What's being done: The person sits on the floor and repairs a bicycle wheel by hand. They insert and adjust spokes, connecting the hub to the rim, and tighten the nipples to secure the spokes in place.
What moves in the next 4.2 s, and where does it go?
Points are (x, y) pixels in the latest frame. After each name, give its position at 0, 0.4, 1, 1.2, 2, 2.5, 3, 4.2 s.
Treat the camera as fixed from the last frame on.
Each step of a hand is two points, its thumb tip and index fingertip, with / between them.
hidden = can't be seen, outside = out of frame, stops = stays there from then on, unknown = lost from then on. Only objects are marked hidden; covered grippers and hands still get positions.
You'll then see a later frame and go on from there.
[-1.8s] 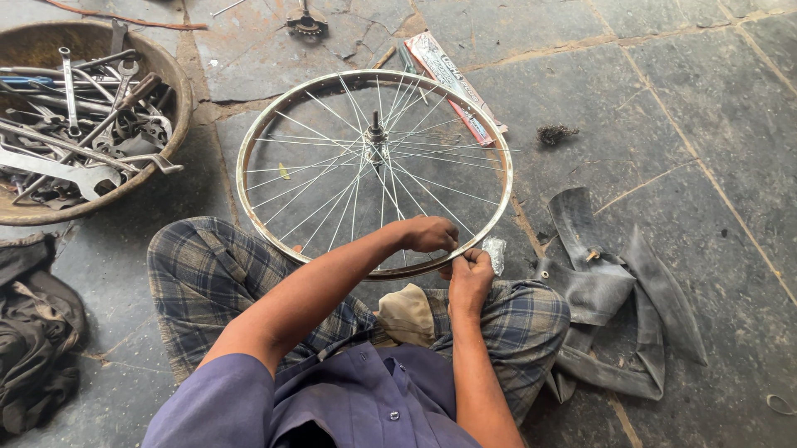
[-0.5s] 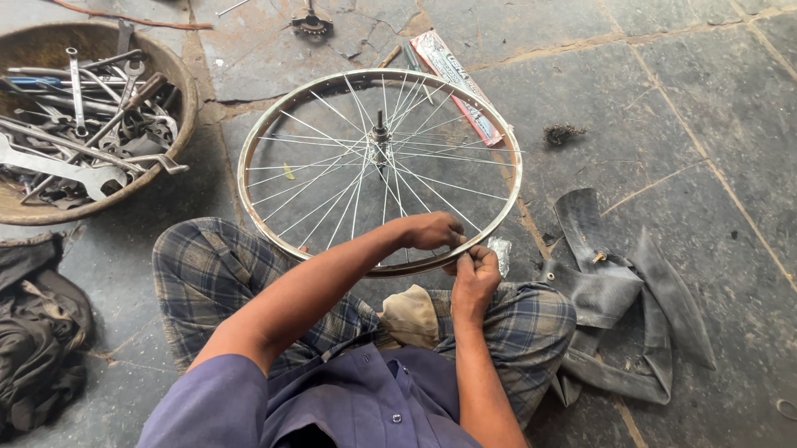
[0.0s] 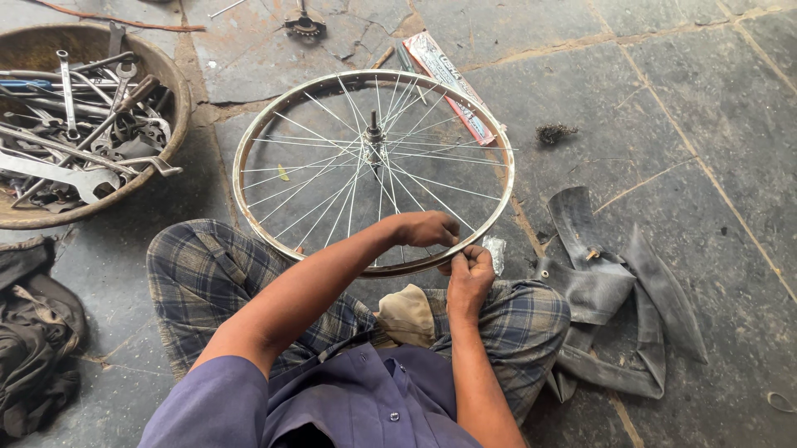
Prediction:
left hand: (457, 245)/(454, 244) (456, 241)/(453, 242) (404, 273)/(403, 273) (365, 267)/(364, 267) (386, 153)/(386, 147) (390, 148)/(391, 148) (392, 149)/(398, 150) (407, 127)/(418, 144)
right hand: (458, 251)/(461, 249) (457, 250)/(460, 249) (481, 252)/(494, 244) (482, 252)/(495, 244) (472, 246)/(486, 241) (468, 244)/(479, 238) stops

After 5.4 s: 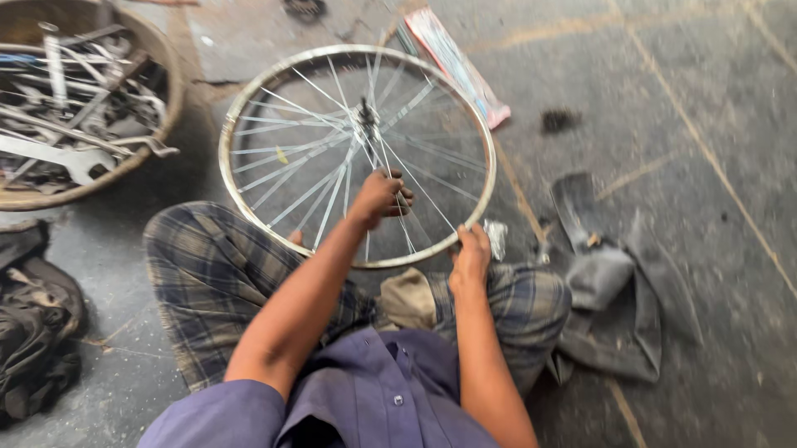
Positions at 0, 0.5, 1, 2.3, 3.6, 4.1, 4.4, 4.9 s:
spoked metal bicycle wheel: (357, 154) (354, 148) (344, 146) (340, 148) stops
small plastic bag of spoke nipples: (496, 239) (496, 239) (484, 227) (484, 231) (486, 241) (480, 235) (486, 233) (488, 225)
left hand: (400, 183)/(401, 179) (392, 206)/(391, 204) (391, 216)/(381, 207) (390, 220)/(383, 209) stops
right hand: (464, 230)/(470, 221) (519, 206)/(526, 209) (494, 235)/(503, 231) (488, 231)/(482, 221) (479, 228)/(484, 214) (481, 226)/(484, 213) (486, 219)/(483, 208) (486, 218)/(487, 208)

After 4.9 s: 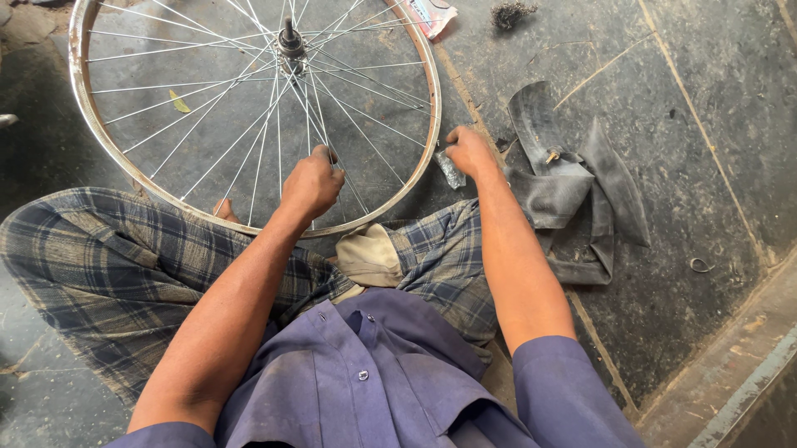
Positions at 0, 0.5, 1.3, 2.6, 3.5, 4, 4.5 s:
spoked metal bicycle wheel: (257, 77) (267, 76) (279, 86) (289, 113) (302, 120) (312, 118) (304, 110)
left hand: (338, 173)/(329, 160) (341, 170)/(327, 159) (339, 189)/(328, 185) (369, 172)/(356, 176) (365, 166)/(357, 174) (360, 167)/(354, 173) (370, 173)/(361, 172)
right hand: (450, 151)/(450, 139) (446, 144)/(441, 134) (459, 132)/(457, 123) (381, 217)/(381, 213) (383, 210)/(389, 208) (384, 211)/(388, 210) (387, 218)/(394, 216)

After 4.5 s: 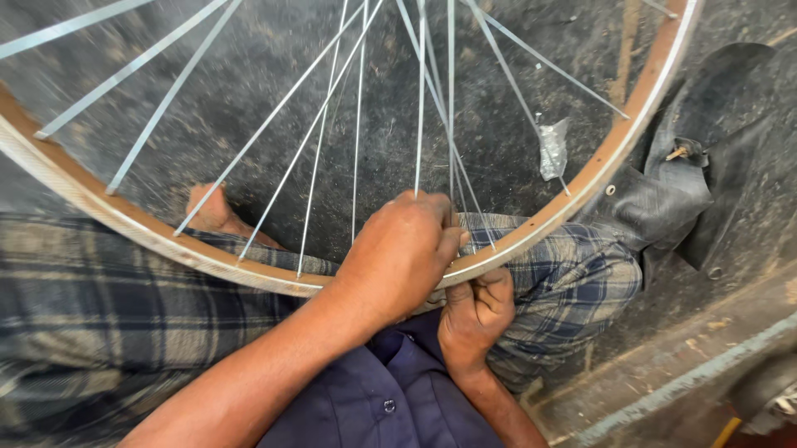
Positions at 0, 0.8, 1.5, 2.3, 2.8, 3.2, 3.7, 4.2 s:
spoked metal bicycle wheel: (349, 81) (389, 83) (391, 82) (402, 90) (396, 94) (388, 104) (389, 112) (371, 103)
left hand: (460, 231)/(439, 218) (466, 311)/(459, 299) (463, 304)/(482, 285) (471, 304)/(480, 286) (477, 304)/(480, 284) (478, 307)/(482, 287) (481, 316)/(489, 296) (473, 307)/(479, 288)
right hand: (455, 272)/(465, 269) (450, 299)/(452, 297) (450, 304)/(453, 300) (449, 303)/(453, 299) (450, 301)/(453, 298) (442, 291)/(444, 290) (445, 299)/(445, 293) (431, 280)/(433, 275)

